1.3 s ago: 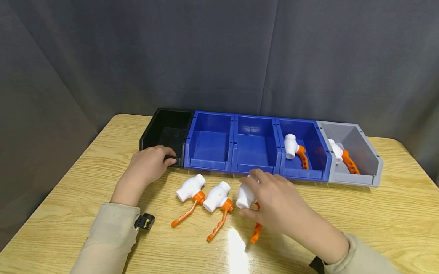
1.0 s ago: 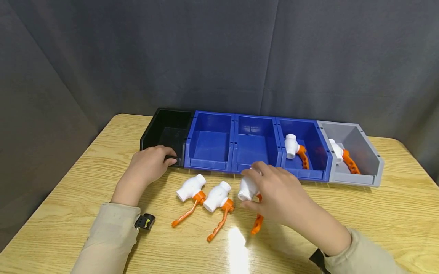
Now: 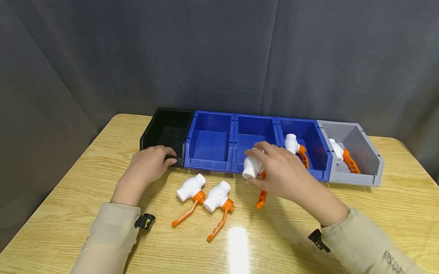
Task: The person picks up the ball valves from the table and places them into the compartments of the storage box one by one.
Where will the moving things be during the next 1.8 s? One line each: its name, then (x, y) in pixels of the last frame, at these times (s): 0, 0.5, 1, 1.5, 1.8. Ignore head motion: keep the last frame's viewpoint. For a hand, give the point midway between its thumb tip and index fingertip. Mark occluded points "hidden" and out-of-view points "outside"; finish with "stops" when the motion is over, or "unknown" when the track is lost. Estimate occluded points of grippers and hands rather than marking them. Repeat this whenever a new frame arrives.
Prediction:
white ball valve with orange handle: (256, 172) (261, 160) (262, 152) (262, 143) (262, 139)
right hand: (246, 167) (250, 155) (252, 150) (252, 141) (252, 138)

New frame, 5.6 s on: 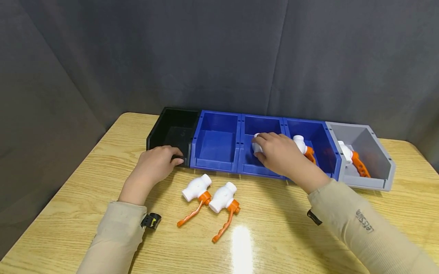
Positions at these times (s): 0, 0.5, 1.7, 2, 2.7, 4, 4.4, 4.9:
right hand: (253, 148) (254, 152) (287, 151) (302, 148) (324, 143) (345, 172) (343, 177) (342, 177)

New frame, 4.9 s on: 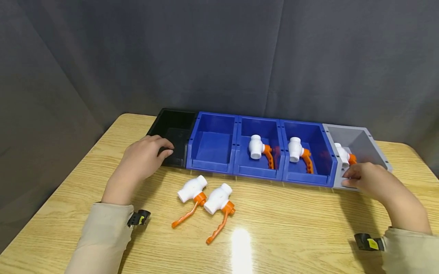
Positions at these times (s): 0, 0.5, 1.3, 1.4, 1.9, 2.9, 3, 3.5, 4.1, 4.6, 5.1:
white ball valve with orange handle: (221, 204) (221, 204) (221, 204) (221, 204) (221, 204) (221, 204) (223, 205) (223, 204) (226, 203) (230, 195) (228, 184)
left hand: (175, 151) (187, 153) (222, 178) (225, 181) (230, 190) (226, 201) (224, 202) (222, 200) (225, 201) (230, 194) (229, 183)

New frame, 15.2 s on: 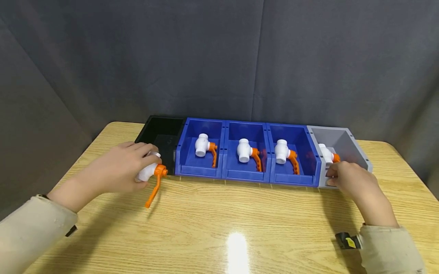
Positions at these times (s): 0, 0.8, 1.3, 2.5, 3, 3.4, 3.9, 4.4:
white ball valve with orange handle: (153, 171) (147, 146) (150, 135) (166, 140) (166, 145) stops
left hand: (159, 171) (155, 149) (158, 136) (171, 142) (172, 147) stops

